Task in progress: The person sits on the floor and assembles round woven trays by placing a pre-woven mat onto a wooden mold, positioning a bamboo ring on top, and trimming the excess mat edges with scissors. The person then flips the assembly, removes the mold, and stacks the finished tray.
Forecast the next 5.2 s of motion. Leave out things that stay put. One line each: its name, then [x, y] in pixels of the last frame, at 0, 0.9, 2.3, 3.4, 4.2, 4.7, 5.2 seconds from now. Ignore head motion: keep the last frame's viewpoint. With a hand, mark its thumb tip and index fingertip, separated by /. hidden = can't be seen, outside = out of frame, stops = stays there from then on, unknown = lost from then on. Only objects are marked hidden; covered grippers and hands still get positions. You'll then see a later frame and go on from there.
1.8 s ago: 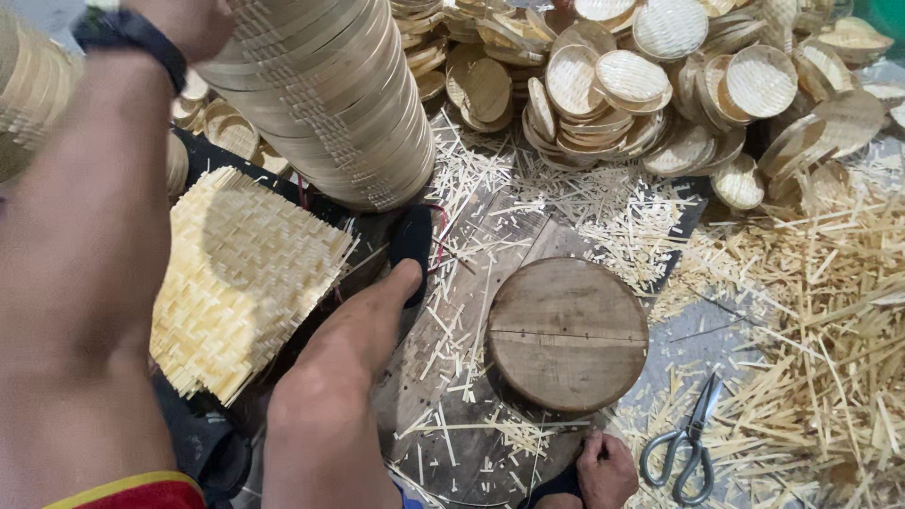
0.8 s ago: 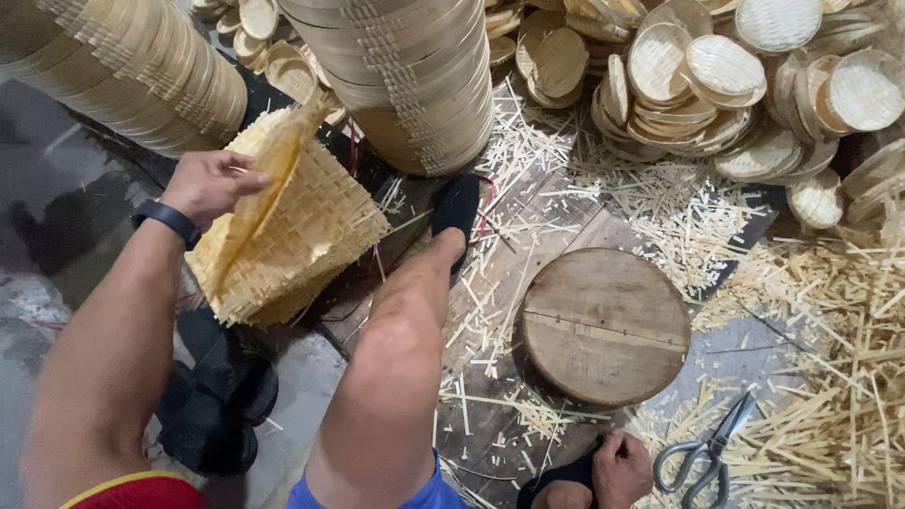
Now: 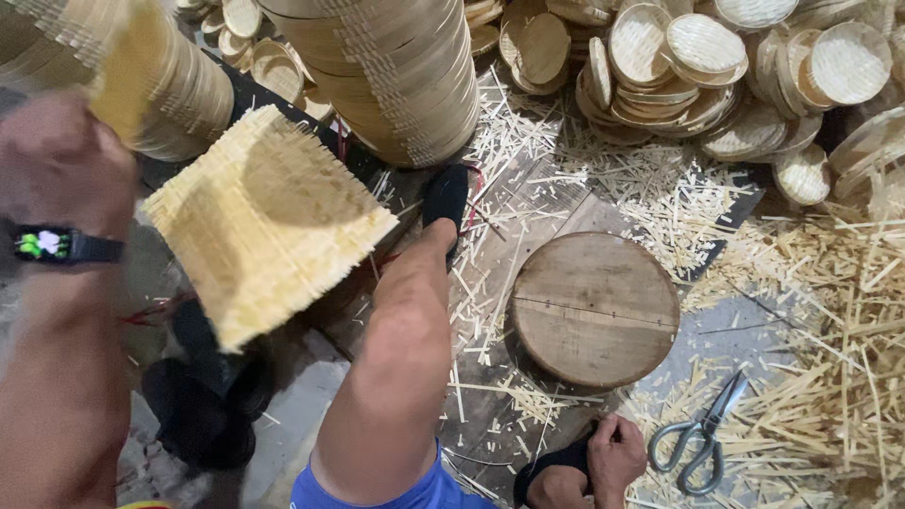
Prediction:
woven bamboo mat: [130, 71] [595, 328] [596, 336] [554, 314] [621, 337] stops
bamboo ring: hidden hidden hidden outside [752, 416] [815, 453] [784, 505]
left hand: [130, 157]/[130, 144] [557, 352]/[556, 343] [522, 302]/[514, 286] [506, 291]/[495, 264] [755, 207]/[756, 237] [739, 319]/[750, 343] [778, 298]/[716, 357]
right hand: [612, 416]/[612, 419] [642, 412]/[644, 409] [564, 372]/[594, 339] outside outside [815, 378]/outside [734, 346]/[801, 390]

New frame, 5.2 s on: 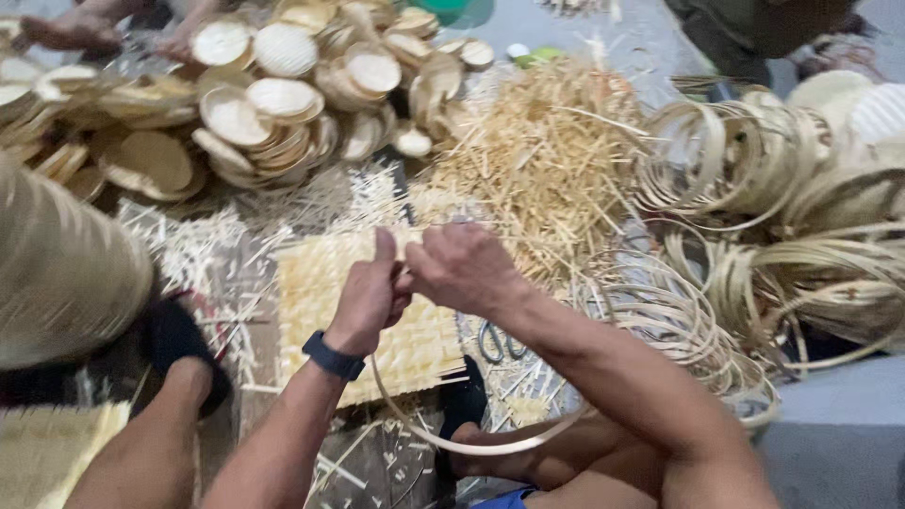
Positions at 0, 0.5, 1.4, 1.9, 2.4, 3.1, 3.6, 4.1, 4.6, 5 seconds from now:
bamboo ring: [484, 332] [479, 313] [398, 236] [401, 273] [392, 305] [366, 332] [365, 334] [368, 332] [371, 336] [364, 329]
left hand: [380, 229]/[392, 290] [382, 242]/[401, 280] [269, 257]/[295, 290] [281, 246]/[303, 258] [278, 258]/[275, 283] [289, 348]/[286, 333] [290, 352]/[285, 337] [296, 352]/[287, 347] [297, 356]/[290, 353] [290, 347]/[282, 348]
right hand: [390, 275]/[438, 267] [416, 254]/[465, 240] [516, 187]/[494, 199] [511, 230]/[484, 233] [492, 250]/[476, 244] [436, 320]/[440, 310] [436, 321]/[438, 313] [439, 320]/[441, 315] [441, 323]/[443, 322] [424, 313]/[433, 300]

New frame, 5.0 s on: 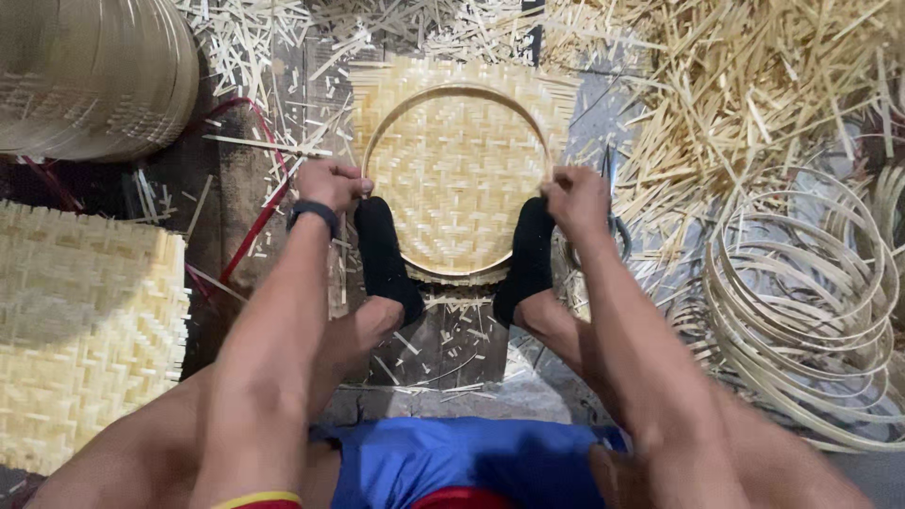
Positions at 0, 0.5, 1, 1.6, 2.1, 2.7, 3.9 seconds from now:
woven bamboo mat: [458, 173] [474, 182] [464, 186] [462, 195] [456, 194] [455, 195] [429, 201]
bamboo ring: [457, 181] [469, 193] [464, 188] [462, 195] [456, 196] [455, 196] [427, 204]
left hand: [367, 179]/[358, 177] [466, 107]/[466, 99] [472, 93]/[463, 104] [473, 91]/[450, 121] [422, 102]/[405, 133] [380, 120]/[377, 152] [341, 167]/[366, 168]
right hand: [539, 183]/[554, 167] [422, 276]/[415, 232] [485, 95]/[483, 96] [530, 125]/[524, 154] [531, 127]/[525, 161] [576, 155]/[559, 162] [524, 181]/[498, 195]

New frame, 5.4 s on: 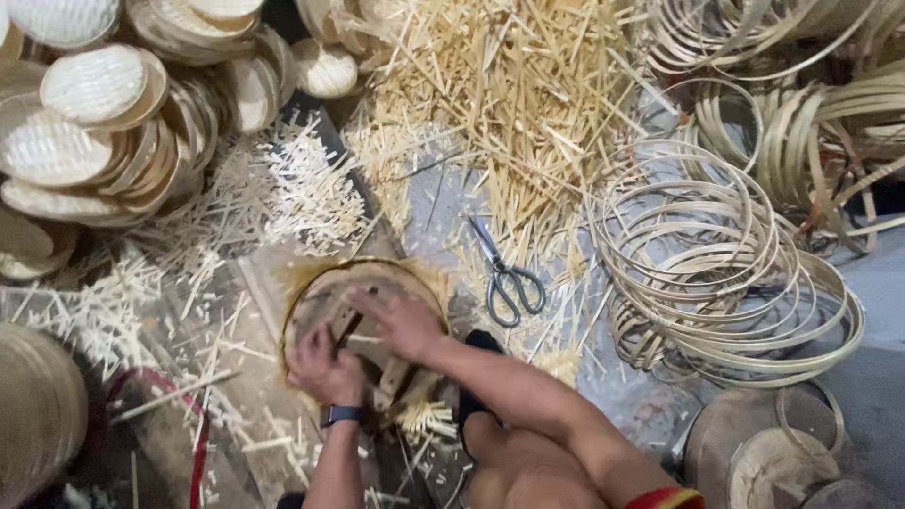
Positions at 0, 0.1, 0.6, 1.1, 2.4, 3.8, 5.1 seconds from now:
woven bamboo mat: [365, 336] [358, 328] [355, 334] [352, 313] [371, 331] [359, 332] [348, 335]
round wooden mold: [363, 336] [357, 328] [355, 335] [351, 316] [366, 327] [361, 333] [353, 337]
bamboo ring: [363, 336] [357, 328] [355, 335] [351, 316] [366, 327] [361, 333] [353, 337]
metal scissors: [506, 274] [506, 274] [497, 275] [497, 285] [464, 281] [450, 284] [444, 268]
left hand: [342, 354]/[320, 322] [337, 353]/[320, 322] [396, 300]/[326, 289] [402, 301]/[359, 265] [418, 340]/[394, 285] [415, 346]/[373, 308] [390, 354]/[351, 307]
right hand: [355, 340]/[342, 293] [373, 318]/[347, 283] [502, 294]/[523, 270] [500, 312]/[506, 311] [473, 292]/[482, 272] [453, 294]/[476, 268] [475, 282]/[476, 263]

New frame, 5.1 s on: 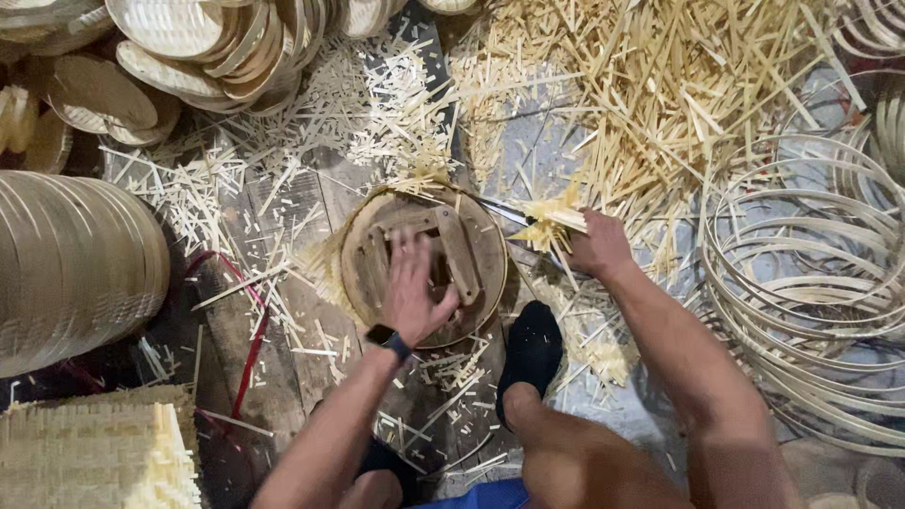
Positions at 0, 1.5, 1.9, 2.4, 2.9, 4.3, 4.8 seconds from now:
metal scissors: [530, 222] [541, 238] [500, 219] [505, 217] [506, 218] [599, 190] [592, 229]
left hand: [454, 293]/[428, 236] [451, 324]/[461, 263] [493, 268]/[426, 238] [495, 298]/[447, 244] [480, 324]/[459, 258] [433, 339]/[457, 289] [459, 195]/[447, 186]
right hand: [558, 246]/[563, 226] [546, 245]/[563, 237] [517, 244]/[534, 217] [529, 240]/[542, 221] [531, 249]/[554, 230] [587, 202]/[604, 213] [511, 268]/[515, 260]

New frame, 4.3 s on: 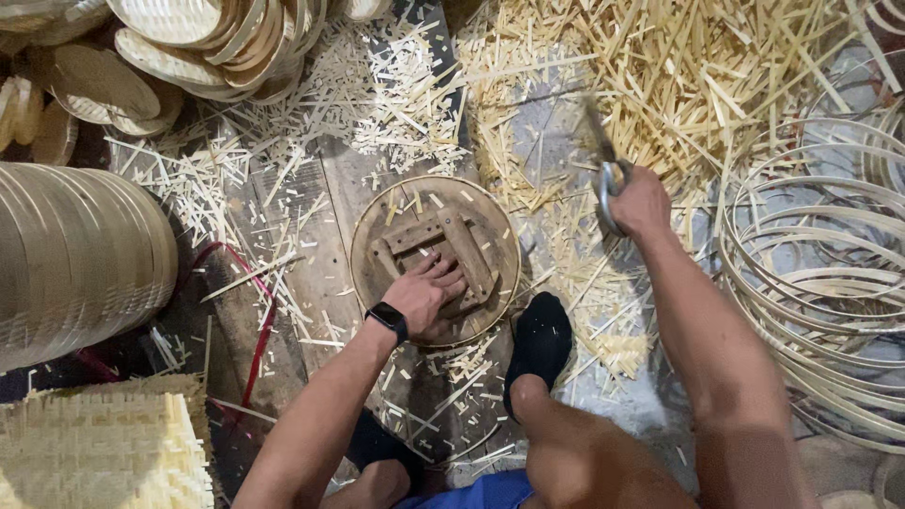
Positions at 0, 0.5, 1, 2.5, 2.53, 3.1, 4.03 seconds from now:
round wooden mold: [434, 260] [435, 267] [435, 267] [432, 235] [433, 234] [425, 236] [462, 239]
bamboo ring: [434, 260] [434, 265] [429, 268] [434, 234] [434, 233] [426, 238] [319, 202]
metal scissors: [608, 170] [597, 210] stops
left hand: [440, 326]/[464, 276] [462, 179]/[450, 171] [465, 185]/[450, 179] [420, 316]/[420, 315] [420, 316]/[418, 316] [379, 291]/[368, 291] [182, 212]/[215, 230]
right hand: [596, 183]/[614, 193] [518, 253]/[523, 244] [506, 250]/[514, 251] [515, 262]/[519, 259] [515, 261]/[519, 259] [465, 255]/[475, 232] [535, 248]/[487, 241]

